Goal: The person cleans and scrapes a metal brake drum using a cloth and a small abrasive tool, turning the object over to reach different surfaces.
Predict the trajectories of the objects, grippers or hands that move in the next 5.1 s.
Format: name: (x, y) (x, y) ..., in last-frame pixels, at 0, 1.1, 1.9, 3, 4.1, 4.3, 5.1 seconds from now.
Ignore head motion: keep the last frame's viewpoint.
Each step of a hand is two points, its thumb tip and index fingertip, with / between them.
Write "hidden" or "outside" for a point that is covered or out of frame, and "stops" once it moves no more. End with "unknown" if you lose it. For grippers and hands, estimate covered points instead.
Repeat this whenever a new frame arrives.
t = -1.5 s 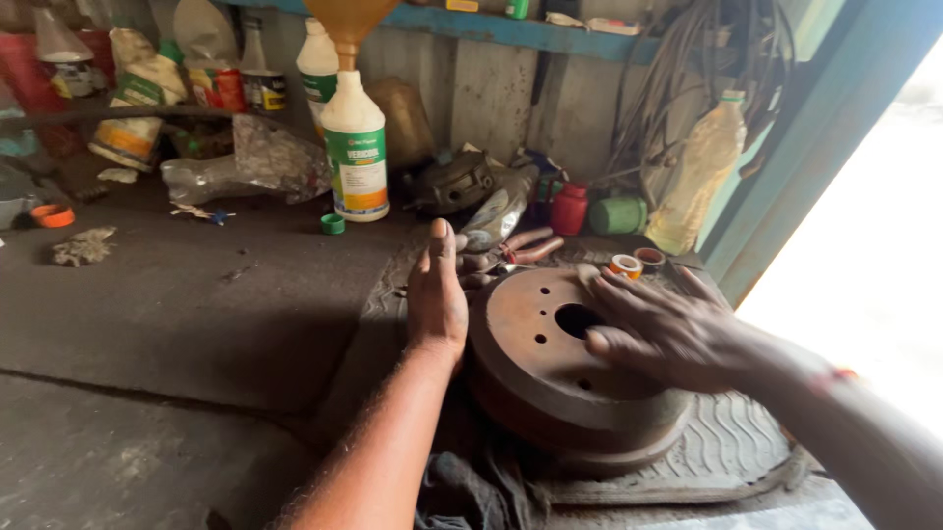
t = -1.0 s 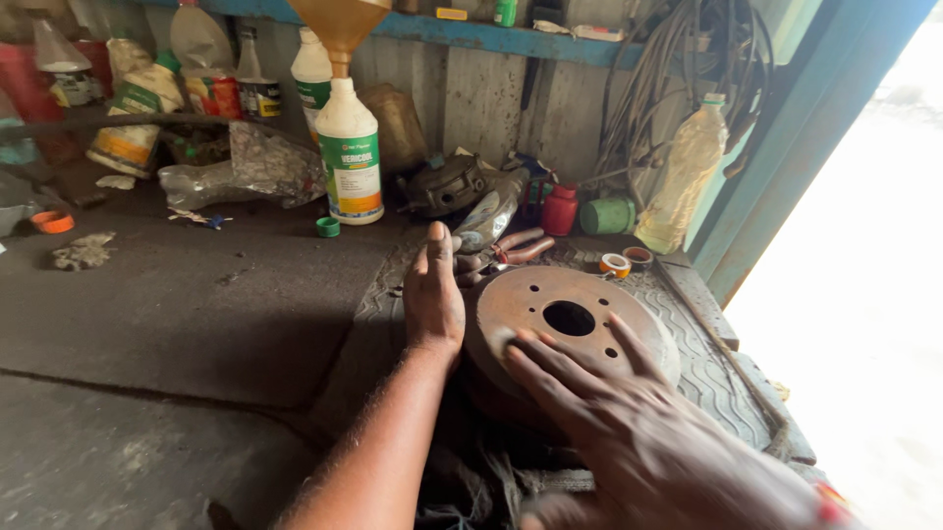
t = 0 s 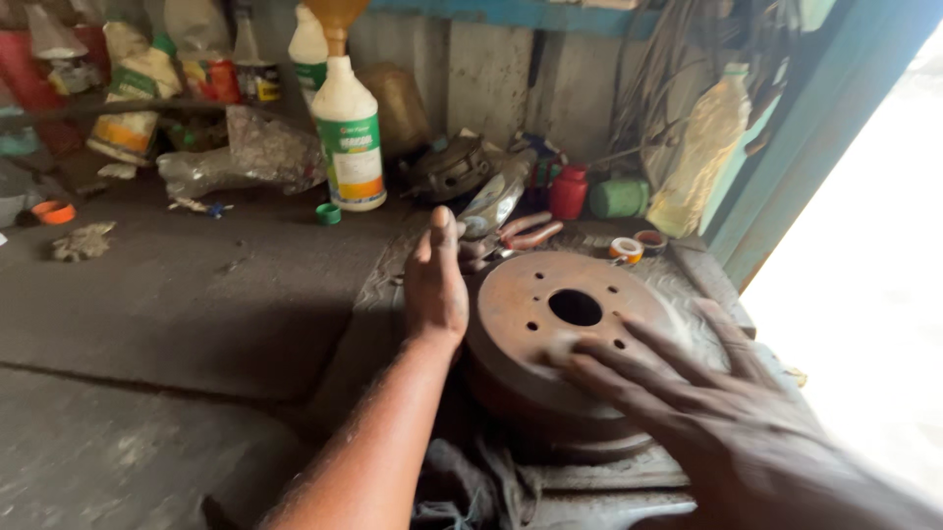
small piece of sandpaper: (561, 352) (651, 313) (614, 274) (589, 264) (553, 246) (539, 255) (472, 304)
right hand: outside/(574, 356) (659, 461)/(660, 315) (629, 341)/(613, 280) (586, 349)/(573, 266) (558, 297)/(537, 254) (500, 342)/(494, 273) (518, 412)/(497, 312)

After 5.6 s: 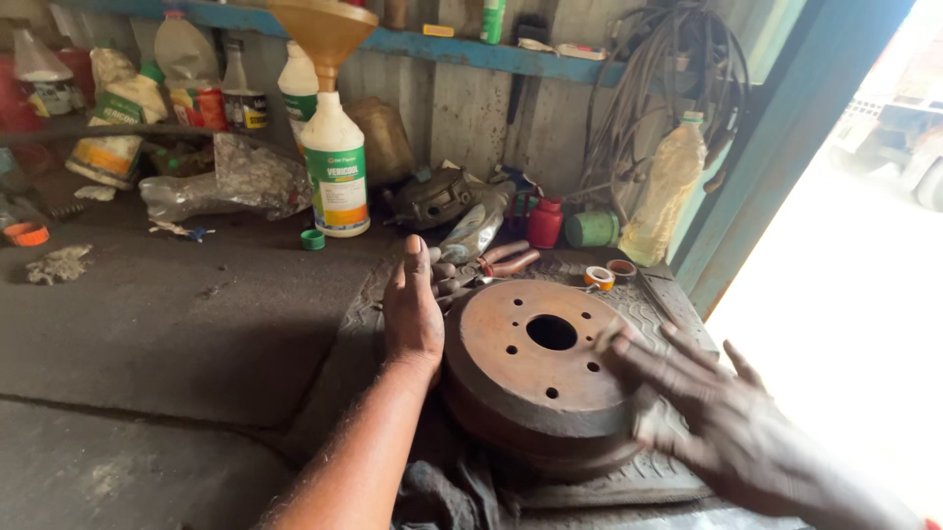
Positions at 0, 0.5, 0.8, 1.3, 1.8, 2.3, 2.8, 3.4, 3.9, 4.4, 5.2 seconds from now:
rusty metal brake drum: (547, 371) (584, 383) stops
small piece of sandpaper: (609, 339) (658, 301) (656, 336) (652, 327) (651, 322) (657, 324) (671, 322) (672, 319) (669, 323) (661, 324) (631, 312)
dark grey cloth rag: (445, 495) (445, 495) (433, 519) (572, 339) (543, 289) (566, 306) (536, 333) (558, 303) (568, 350) (610, 335) (521, 335)
left hand: (409, 247)/(437, 254) (406, 304)/(418, 276) (411, 525)/(423, 501) (570, 386)/(525, 327) (523, 281)/(504, 277) (620, 338)/(601, 323) (530, 393)/(502, 329) (642, 340)/(629, 315) (583, 437)/(567, 371) (647, 430)/(630, 366) (513, 353)/(506, 316)
right hand: (629, 434)/(616, 337) (693, 281)/(670, 292) (690, 315)/(673, 326) (680, 312)/(665, 327) (678, 308)/(666, 323) (688, 308)/(673, 323) (703, 312)/(682, 323) (705, 307)/(683, 320) (700, 309)/(681, 323) (695, 307)/(678, 321) (642, 316)/(636, 321)

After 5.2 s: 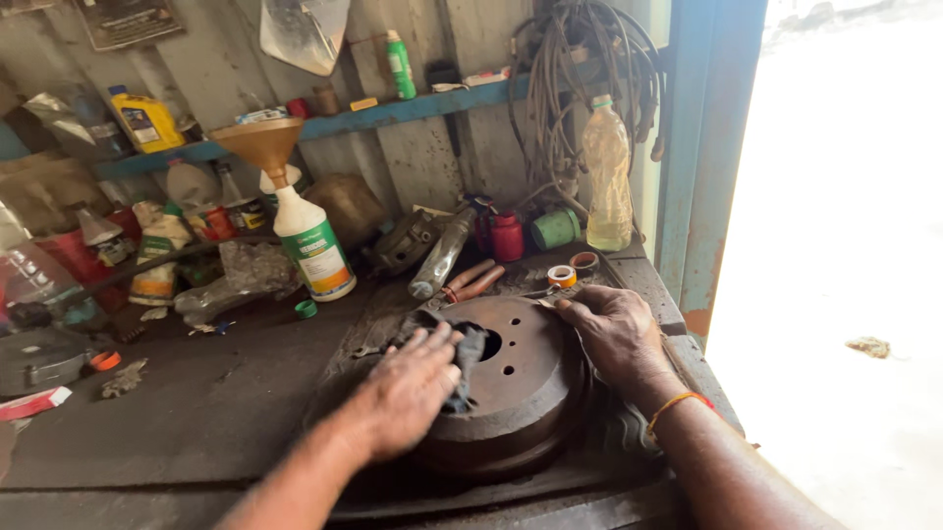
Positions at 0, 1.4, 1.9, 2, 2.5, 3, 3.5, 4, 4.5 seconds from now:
rusty metal brake drum: (489, 383) (479, 386) (473, 388) (472, 386) (485, 387) (480, 386) (479, 394) (479, 360) (484, 366)
small piece of sandpaper: (554, 300) (530, 372) (534, 346) (528, 351) (504, 383) (501, 384) (512, 370) (527, 336) (526, 372)
dark grey cloth rag: (446, 350) (444, 345) (443, 345) (443, 342) (452, 348) (446, 342) (450, 355) (455, 322) (463, 326)
left hand: (449, 368)/(448, 333) (459, 368)/(463, 356) (458, 367)/(458, 361) (456, 363)/(455, 361) (456, 365)/(461, 359) (457, 353)/(458, 364) (465, 373)/(468, 361) (470, 329)/(474, 327) (487, 338)/(482, 328)
right hand: (560, 302)/(566, 307) (507, 522)/(555, 381) (502, 461)/(553, 337) (496, 483)/(546, 348) outside/(521, 388) outside/(522, 387) (484, 506)/(533, 363) (503, 442)/(547, 327) (508, 497)/(538, 360)

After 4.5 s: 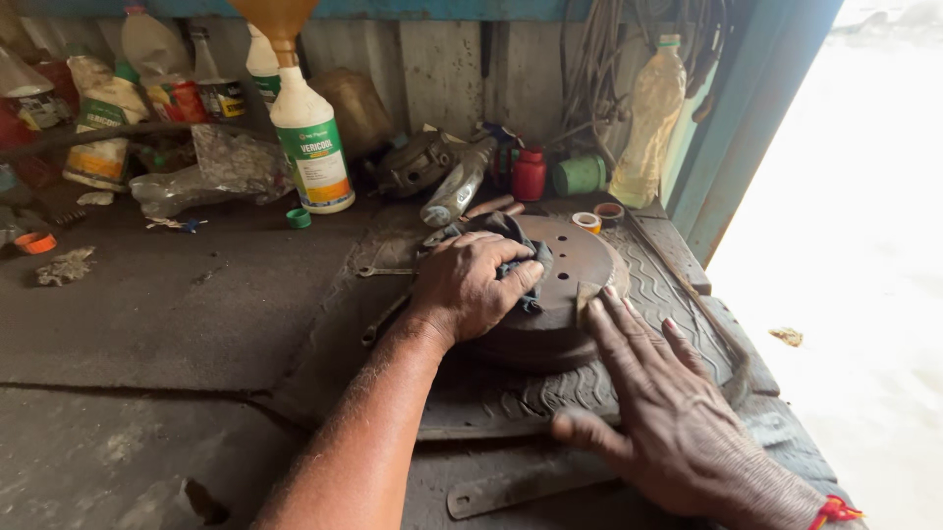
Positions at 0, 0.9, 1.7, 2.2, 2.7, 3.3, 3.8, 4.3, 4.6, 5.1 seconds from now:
small piece of sandpaper: (586, 300) (590, 282) (610, 267) (546, 306) (590, 275) (579, 281) hidden hidden hidden hidden
dark grey cloth rag: (508, 250) (508, 242) (506, 250) (513, 244) (493, 242) (454, 221) (433, 240) (401, 238) (399, 252) (407, 249)
left hand: (537, 265)/(525, 256) (513, 238)/(507, 235) (514, 252)/(509, 244) (517, 256)/(514, 249) (544, 260)/(529, 269) (439, 193)/(435, 204) (410, 203)/(434, 216) (371, 217)/(378, 215) (368, 237)/(384, 234) (371, 228)/(385, 226)
right hand: (557, 421)/(596, 291) (537, 433)/(594, 279) (562, 360)/(621, 254) (523, 478)/(551, 312) (542, 396)/(593, 279) (548, 412)/(597, 282) (441, 417)/(435, 280) (466, 416)/(439, 286) (426, 378)/(410, 268) (401, 336)/(410, 241)

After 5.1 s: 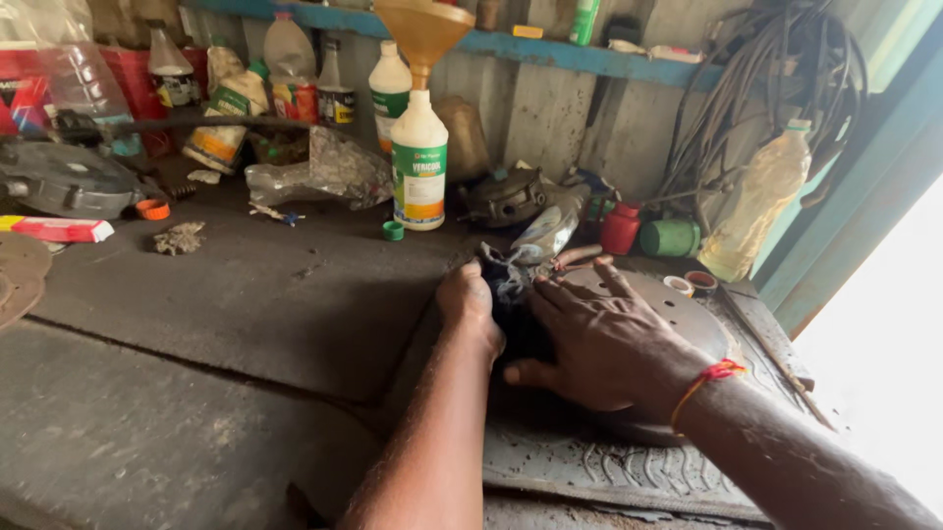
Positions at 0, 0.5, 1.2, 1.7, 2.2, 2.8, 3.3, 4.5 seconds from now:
rusty metal brake drum: (631, 353) (633, 346) (635, 346) (635, 350) (633, 355) (630, 354) (622, 352) (631, 372)
small piece of sandpaper: hidden hidden hidden (691, 383) hidden hidden (618, 330) hidden
dark grey cloth rag: (504, 283) (506, 286) (512, 281) (512, 280) (510, 288) (503, 275) (507, 286) (524, 277)
left hand: (475, 256)/(486, 256) (481, 255)/(488, 255) (483, 254)/(485, 253) (488, 252)/(490, 256) (490, 255)/(499, 259) (485, 251)/(499, 257) (488, 254)/(493, 254) (501, 252)/(506, 250)
right hand: (511, 375)/(529, 280) (554, 455)/(556, 315) (585, 468)/(584, 329) (706, 520)/(705, 382) (626, 468)/(623, 338) (512, 377)/(525, 288) (593, 392)/(622, 317) (617, 484)/(598, 394)

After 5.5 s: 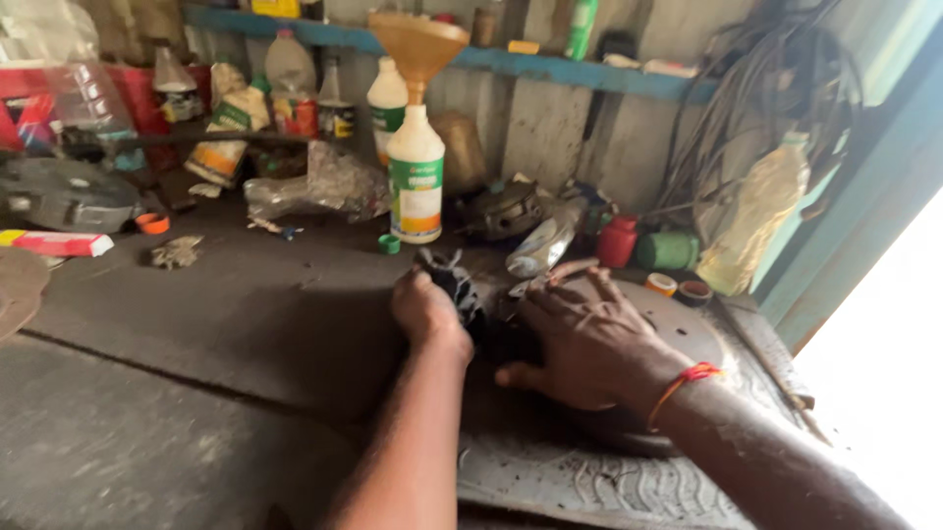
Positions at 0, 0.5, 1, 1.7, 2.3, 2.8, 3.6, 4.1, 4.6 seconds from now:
rusty metal brake drum: (619, 362) (606, 349) (612, 352) (621, 353) (627, 353) (614, 354) (613, 360) (628, 357) (644, 362)
small piece of sandpaper: hidden hidden (587, 367) hidden hidden hidden (611, 343) (614, 297) (577, 329)
dark grey cloth rag: (451, 287) (462, 287) (468, 289) (469, 286) (467, 288) (463, 289) (445, 298) (434, 304) (434, 304)
left hand: (424, 263)/(436, 258) (425, 261)/(433, 257) (429, 257)/(439, 255) (434, 262)/(442, 257) (432, 258)/(441, 254) (430, 258)/(440, 255) (443, 229)/(416, 228) (597, 277)/(592, 280) (591, 342)/(576, 317)
right hand: (507, 379)/(525, 297) (522, 418)/(526, 304) (590, 508)/(595, 361) (647, 510)/(644, 355) (517, 442)/(513, 319) (574, 492)/(574, 366) (660, 346)/(643, 331) (647, 301)/(645, 283) (663, 328)/(672, 318)

